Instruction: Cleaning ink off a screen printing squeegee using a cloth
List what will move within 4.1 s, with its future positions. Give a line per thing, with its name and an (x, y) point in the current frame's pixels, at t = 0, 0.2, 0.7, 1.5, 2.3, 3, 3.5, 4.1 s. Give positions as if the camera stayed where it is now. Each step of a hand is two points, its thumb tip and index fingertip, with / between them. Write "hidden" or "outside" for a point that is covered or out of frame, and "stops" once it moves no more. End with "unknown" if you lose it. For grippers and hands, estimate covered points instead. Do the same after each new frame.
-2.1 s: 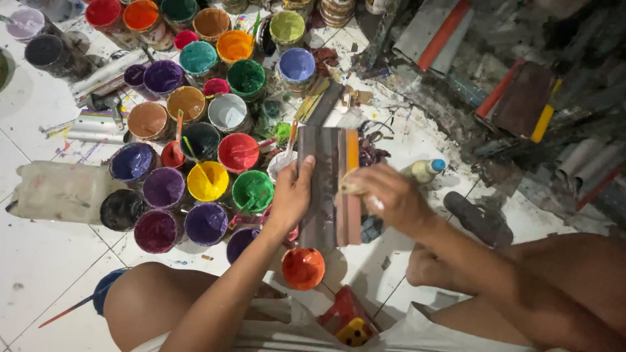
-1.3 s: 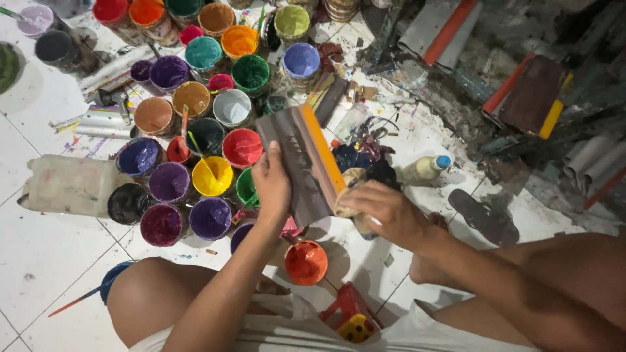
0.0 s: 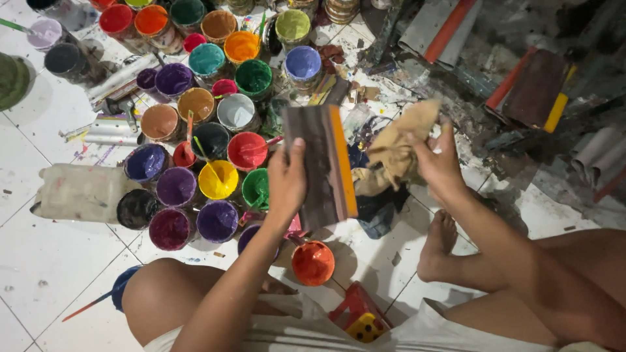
dark squeegee with orange blade: (320, 166) (345, 191) (343, 189) (336, 180) (349, 188) (322, 172) (344, 179) (306, 164)
beige cloth rag: (399, 145) (397, 128) (390, 134) (394, 154) (370, 141) (349, 179) (366, 143) (346, 189)
left hand: (307, 139)/(318, 154) (330, 160)/(335, 179) (324, 160)/(328, 179) (325, 154)/(326, 175) (340, 165)/(340, 181) (302, 148)/(308, 167) (324, 156)/(329, 174) (282, 142)/(296, 156)
right hand: (410, 136)/(433, 117) (393, 141)/(424, 110) (383, 143)/(387, 140) (409, 153)/(404, 142) (372, 153)/(361, 140) (348, 191)/(339, 188) (362, 151)/(350, 143) (351, 200)/(338, 205)

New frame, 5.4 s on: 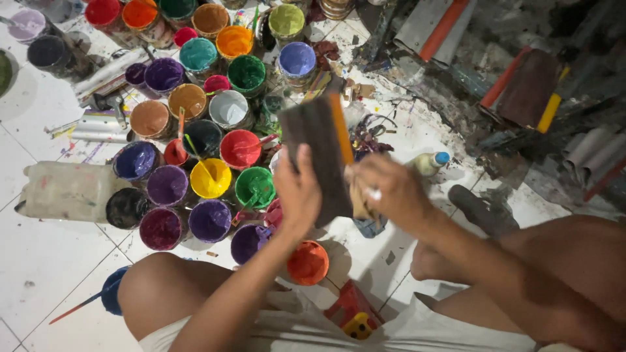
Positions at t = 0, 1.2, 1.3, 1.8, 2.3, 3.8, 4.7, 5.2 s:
dark squeegee with orange blade: (319, 158) (350, 181) (352, 182) (342, 168) (351, 168) (344, 195) (331, 182) (303, 162)
beige cloth rag: (360, 198) (376, 172) (377, 172) (358, 204) (433, 141) (380, 170) (401, 154) (402, 161)
left hand: (306, 146)/(308, 157) (343, 162)/(339, 173) (344, 162)/(342, 172) (334, 155)/(330, 163) (342, 187)/(328, 180) (338, 161)/(345, 182) (341, 179)/(357, 190) (313, 159)/(329, 165)
right hand: (358, 180)/(353, 172) (372, 149)/(365, 144) (373, 148)/(365, 141) (349, 187)/(346, 182) (436, 103)/(440, 97) (381, 168)/(368, 162) (402, 123)/(407, 112) (402, 131)/(410, 125)

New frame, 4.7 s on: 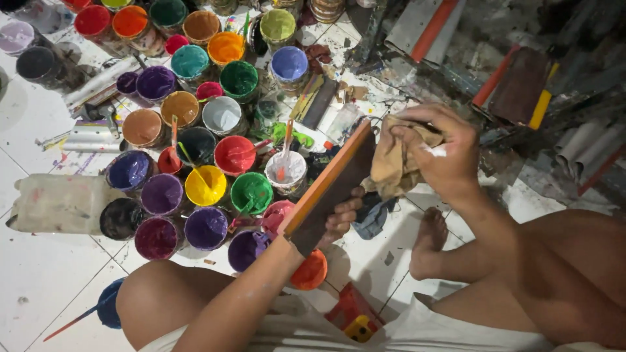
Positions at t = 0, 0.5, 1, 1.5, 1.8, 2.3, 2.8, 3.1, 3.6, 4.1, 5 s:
dark squeegee with orange blade: (328, 186) (299, 167) (291, 169) (288, 175) (299, 179) (322, 190) (340, 199) (343, 190) (338, 181) stops
beige cloth rag: (396, 156) (398, 163) (378, 176) (388, 176) (386, 169) (391, 169) (385, 151) (368, 167) (362, 172) (372, 164) (396, 139)
left hand: (338, 182)/(354, 193) (309, 164)/(325, 169) (300, 167)/(315, 167) (312, 173)/(322, 181) (324, 175)/(332, 185) (335, 189)/(350, 195) (324, 196)/(361, 198) (341, 173)/(356, 197) (331, 165)/(346, 185) (343, 150)/(353, 178) (325, 141)/(336, 160)
right hand: (396, 126)/(401, 115) (398, 133)/(405, 126) (399, 164)/(397, 142) (398, 155)/(401, 149) (389, 152)/(394, 145) (395, 154)/(400, 117) (375, 143)/(377, 122) (363, 171)/(357, 158) (361, 170)/(350, 158) (374, 164)/(365, 151) (401, 142)/(387, 123)

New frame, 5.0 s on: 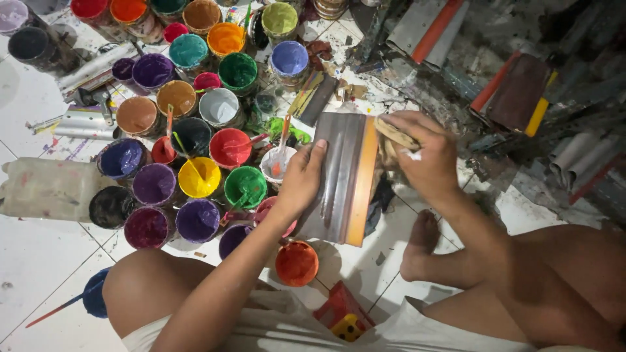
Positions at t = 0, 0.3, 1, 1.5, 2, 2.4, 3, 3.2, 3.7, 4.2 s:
dark squeegee with orange blade: (337, 178) (334, 181) (334, 180) (301, 158) (328, 175) (340, 185) (292, 151) (287, 154) (307, 167) (301, 173)
beige cloth rag: (393, 139) (382, 150) (388, 140) (355, 205) (373, 182) (397, 151) (338, 230) (362, 218) (355, 193) (357, 189)
left hand: (322, 138)/(332, 157) (315, 142)/(324, 163) (312, 145)/(320, 163) (271, 131)/(287, 143) (316, 154)/(311, 155) (329, 167)/(317, 167) (258, 133)/(272, 141) (269, 130)/(283, 145) (284, 146)/(303, 163) (274, 153)/(293, 163)
right hand: (398, 142)/(386, 122) (379, 151)/(372, 134) (373, 141)/(371, 124) (358, 206)/(338, 195) (364, 180)/(358, 167) (394, 146)/(389, 125) (350, 238)/(331, 234) (367, 218)/(348, 202) (350, 208)/(346, 185) (343, 190)/(347, 174)

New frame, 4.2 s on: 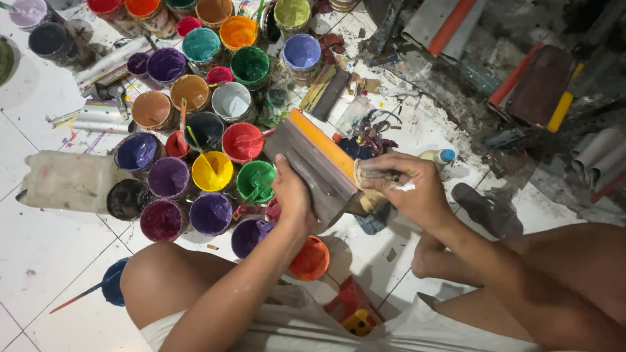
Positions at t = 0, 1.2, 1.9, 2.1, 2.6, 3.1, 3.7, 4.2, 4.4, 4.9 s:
dark squeegee with orange blade: (313, 168) (311, 163) (296, 145) (317, 158) (313, 153) (310, 150) (334, 174) (326, 175) (327, 176) (305, 162)
beige cloth rag: (370, 186) (373, 198) (359, 210) (363, 197) (363, 197) (382, 202) (375, 166) (353, 188) (356, 178) (346, 202)
left hand: (286, 149)/(305, 158) (277, 148)/(295, 154) (269, 140)/(273, 134) (302, 155)/(299, 146) (301, 146)/(297, 139) (286, 124)/(301, 134) (316, 139)/(322, 151) (310, 139)/(317, 154) (312, 141)/(321, 154) (278, 131)/(290, 142)
right hand: (355, 187)/(360, 170) (369, 185)/(367, 177) (361, 189)/(354, 179) (361, 180)/(351, 169) (367, 185)/(351, 168) (380, 176)/(368, 168) (384, 173)/(361, 164) (362, 192)/(350, 189) (361, 184)/(351, 180) (357, 206)/(340, 203)

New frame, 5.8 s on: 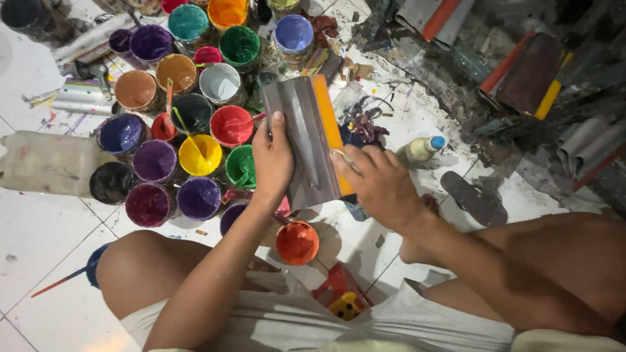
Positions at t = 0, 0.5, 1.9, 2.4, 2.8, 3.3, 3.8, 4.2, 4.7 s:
dark squeegee with orange blade: (307, 142) (314, 146) (323, 153) (306, 111) (323, 110) (316, 105) (309, 99) (272, 86) (252, 85)
beige cloth rag: (342, 158) (347, 153) (347, 161) (354, 188) (367, 155) (364, 153) (369, 152) (374, 156) (361, 164)
left hand: (276, 113)/(288, 128) (289, 108)/(301, 127) (302, 116)/(311, 126) (289, 99)/(279, 99) (325, 119)/(314, 115) (312, 122)/(309, 120) (302, 114)/(299, 114) (261, 100)/(262, 106) (242, 98)/(244, 107)
right hand: (353, 172)/(336, 158) (360, 164)/(335, 153) (364, 174)/(334, 158) (367, 165)/(343, 153) (379, 157)/(357, 132) (376, 155)/(350, 134) (386, 147)/(357, 128) (386, 160)/(387, 120) (369, 182)/(383, 169)

